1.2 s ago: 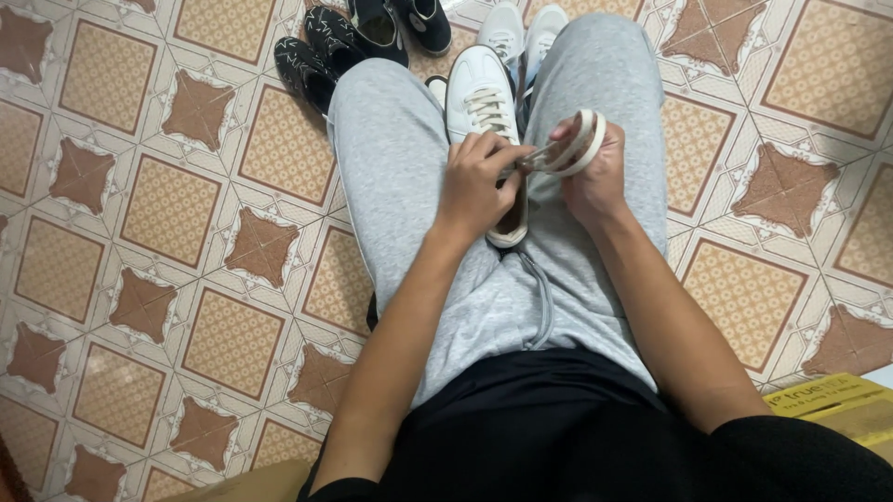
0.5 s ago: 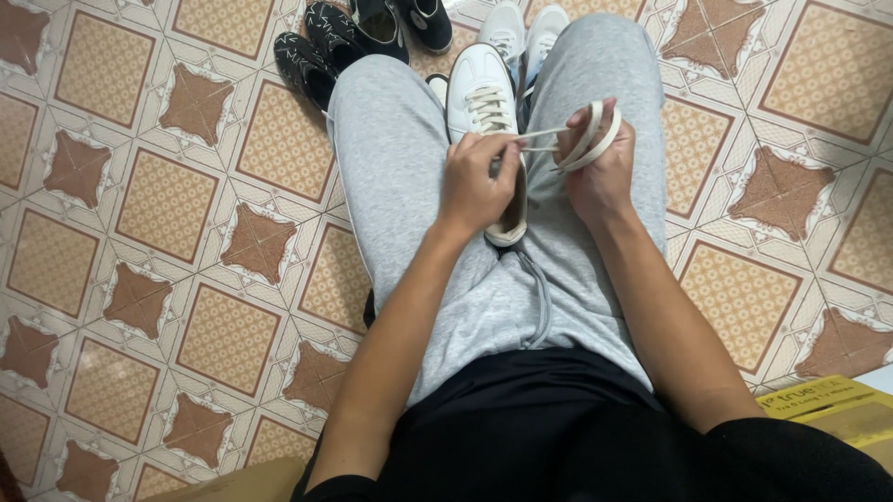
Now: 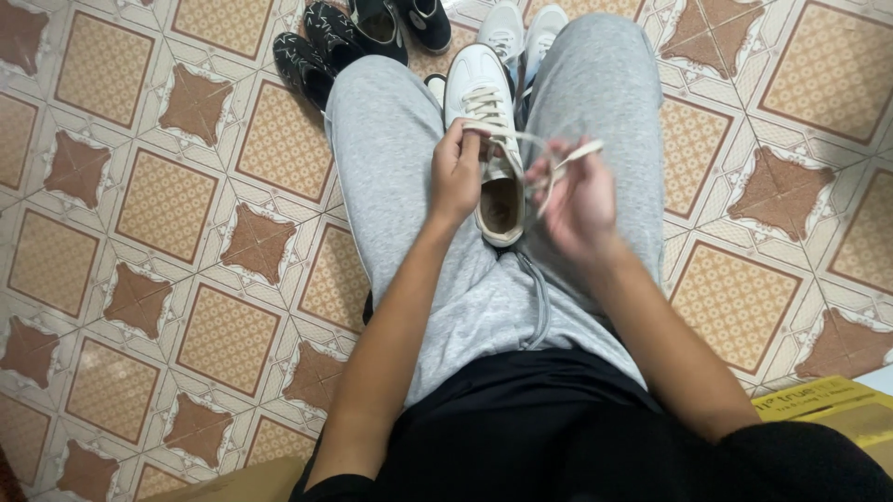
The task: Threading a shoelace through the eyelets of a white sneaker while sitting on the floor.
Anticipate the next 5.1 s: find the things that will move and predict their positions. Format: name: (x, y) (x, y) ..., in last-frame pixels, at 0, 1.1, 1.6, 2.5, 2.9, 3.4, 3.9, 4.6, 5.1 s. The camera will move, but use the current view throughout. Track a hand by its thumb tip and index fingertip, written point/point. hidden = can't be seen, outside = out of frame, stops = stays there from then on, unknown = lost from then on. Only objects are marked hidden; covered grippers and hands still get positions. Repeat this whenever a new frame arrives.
off-white flat shoelace: (519, 139) (494, 150) (490, 151) (496, 149) (503, 153) (506, 174) (500, 203) (502, 186) (505, 187)
left hand: (477, 128)/(496, 139) (470, 132)/(492, 146) (472, 136)/(493, 151) (483, 145)/(493, 148) (483, 171)/(488, 166) (487, 188)/(483, 192) (487, 223)/(486, 228) (427, 193)/(432, 193) (277, 201)/(272, 195)
right hand: (588, 139)/(551, 144) (506, 169)/(506, 134) (498, 162)/(489, 143) (514, 141)/(507, 113) (557, 114)/(549, 96) (574, 157)/(591, 137) (636, 217)/(655, 200) (647, 148)/(649, 136) (676, 161)/(679, 151)

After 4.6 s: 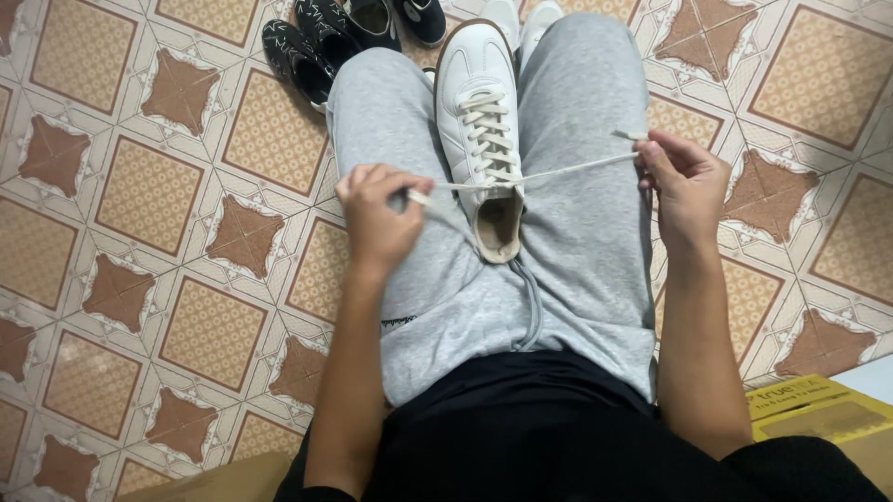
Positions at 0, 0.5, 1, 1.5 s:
left hand: (423, 188)/(429, 188) (267, 192)/(261, 186) (470, 198)/(477, 188) (461, 197)/(467, 197)
right hand: (647, 148)/(650, 136) (675, 161)/(678, 152) (542, 180)/(534, 172) (549, 174)/(544, 177)

